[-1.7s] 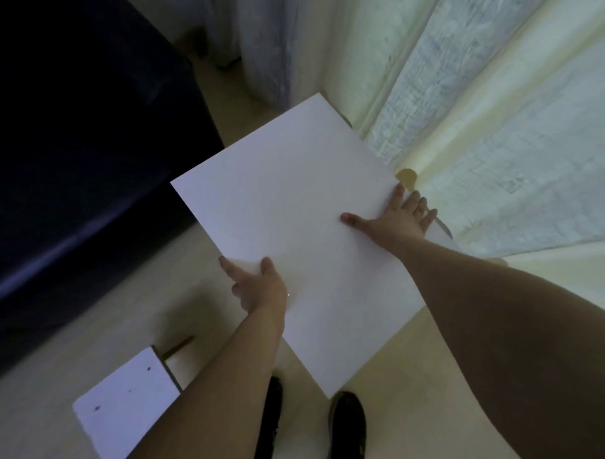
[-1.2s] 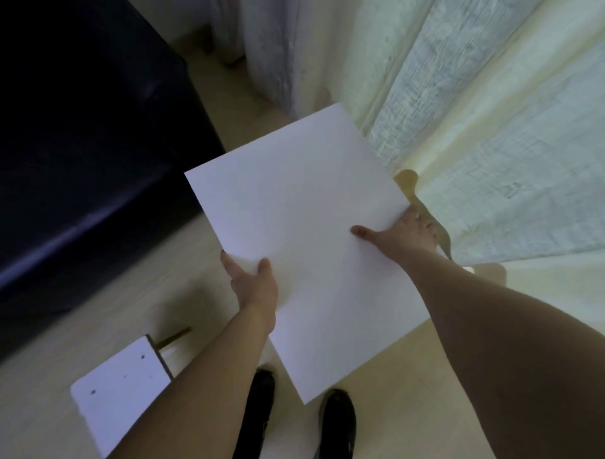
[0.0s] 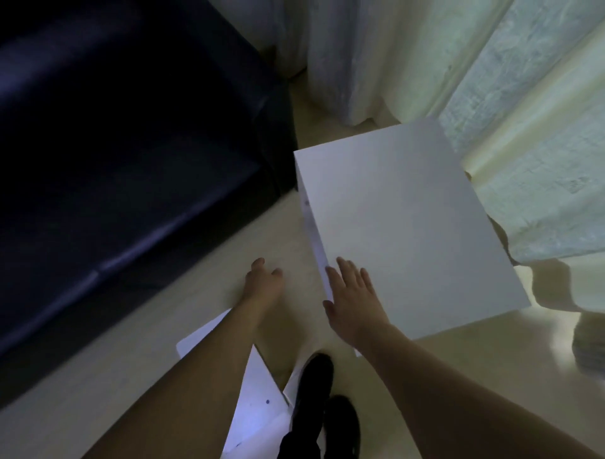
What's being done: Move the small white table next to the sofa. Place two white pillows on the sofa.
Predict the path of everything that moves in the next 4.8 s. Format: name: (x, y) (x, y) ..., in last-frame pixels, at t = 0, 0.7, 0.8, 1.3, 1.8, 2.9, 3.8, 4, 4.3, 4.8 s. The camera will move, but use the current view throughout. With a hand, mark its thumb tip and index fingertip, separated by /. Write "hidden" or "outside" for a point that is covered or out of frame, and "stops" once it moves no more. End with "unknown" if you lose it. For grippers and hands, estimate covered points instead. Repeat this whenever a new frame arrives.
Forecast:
small white stool: (241, 383) (224, 377) (225, 376) (176, 346) (183, 331) (189, 304) stops
left hand: (276, 268)/(259, 257) (205, 359)/(194, 371) (206, 358)/(203, 367) (158, 316)/(155, 313) (159, 304)/(159, 300) (126, 356)/(138, 307) unknown
right hand: (325, 294)/(329, 258) (234, 353)/(265, 342) (231, 353)/(257, 350) (198, 334)/(214, 336) (202, 319)/(217, 321) (218, 439)/(253, 395) unknown

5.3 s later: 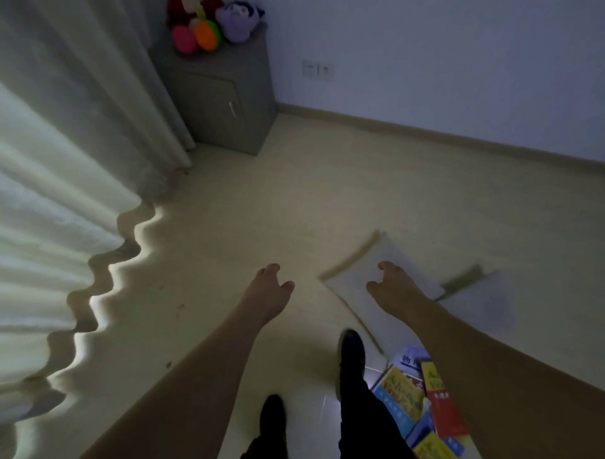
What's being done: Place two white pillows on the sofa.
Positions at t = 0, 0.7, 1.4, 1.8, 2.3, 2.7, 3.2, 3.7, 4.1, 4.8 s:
white pillow: (381, 293) (385, 290) (374, 275) (338, 234) (240, 335) outside hidden hidden hidden hidden
left hand: (291, 282)/(277, 267) (357, 271)/(335, 265) (355, 266)/(350, 265) (303, 254)/(306, 246) (193, 420)/(188, 398) outside unknown
right hand: (371, 282)/(379, 262) (372, 248)/(388, 241) (367, 240)/(364, 241) (339, 227)/(334, 230) (223, 330)/(209, 329) outside unknown

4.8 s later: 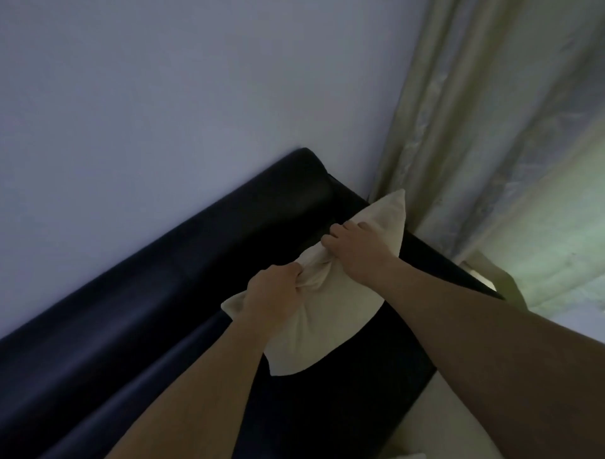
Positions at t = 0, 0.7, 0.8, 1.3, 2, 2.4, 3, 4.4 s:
white pillow: (321, 293) (308, 274) (309, 271) (299, 270) stops
left hand: (298, 278)/(296, 284) (293, 249)/(292, 238) (314, 252)/(310, 236) (597, 432)/(571, 389) unknown
right hand: (338, 255)/(323, 240) (347, 252)/(345, 220) (367, 262)/(367, 227) outside unknown

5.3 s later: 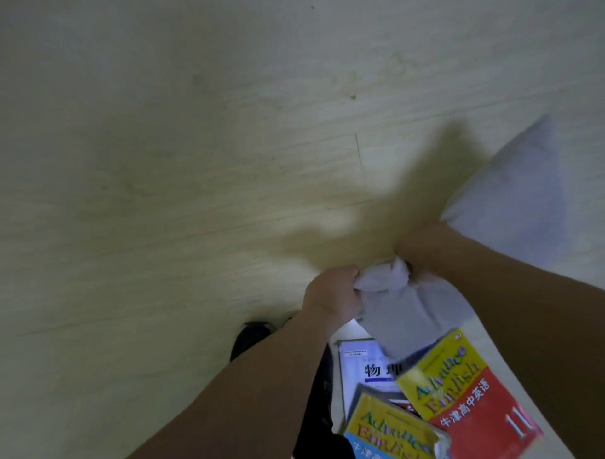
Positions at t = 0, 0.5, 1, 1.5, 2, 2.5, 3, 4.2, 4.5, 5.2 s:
white pillow: (473, 237) hidden hidden hidden hidden hidden hidden hidden hidden outside

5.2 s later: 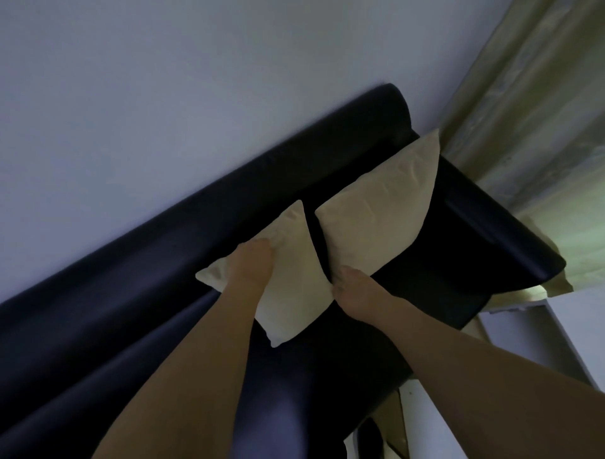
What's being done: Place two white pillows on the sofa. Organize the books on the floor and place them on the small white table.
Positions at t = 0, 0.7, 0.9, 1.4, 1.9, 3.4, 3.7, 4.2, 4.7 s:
white pillow: (279, 276) (263, 263) (263, 263) (263, 263) hidden hidden hidden hidden hidden
left hand: (264, 247)/(263, 244) (317, 274)/(312, 251) (363, 291)/(359, 265) outside outside unknown
right hand: (333, 286)/(336, 281) (360, 317)/(367, 291) (409, 341)/(420, 309) outside outside unknown

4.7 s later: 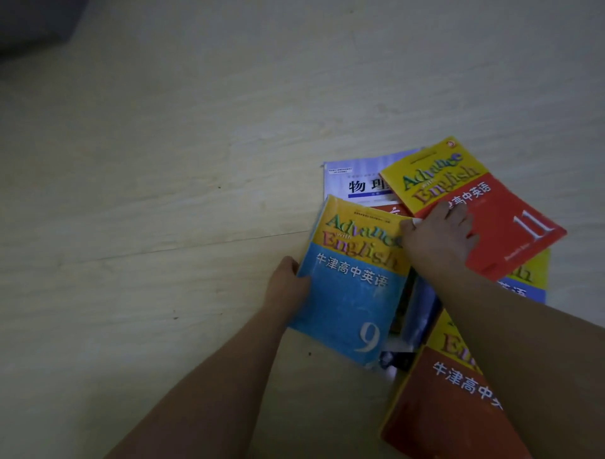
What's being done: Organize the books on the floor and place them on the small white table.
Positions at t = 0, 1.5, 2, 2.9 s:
yellow and red English book 11: (473, 206) (255, 285) (251, 289) (251, 289)
yellow and brown English book 6: (454, 397) (454, 397) (454, 397) (268, 276)
yellow and blue English book: (515, 284) (515, 284) (485, 271) (488, 305)
left hand: (304, 276)/(296, 275) (232, 334)/(235, 335) (399, 384)/(384, 399) (219, 295)/(221, 295)
right hand: (408, 221)/(448, 204) (326, 266)/(337, 244) (418, 258)/(429, 233) (423, 261)/(421, 273)

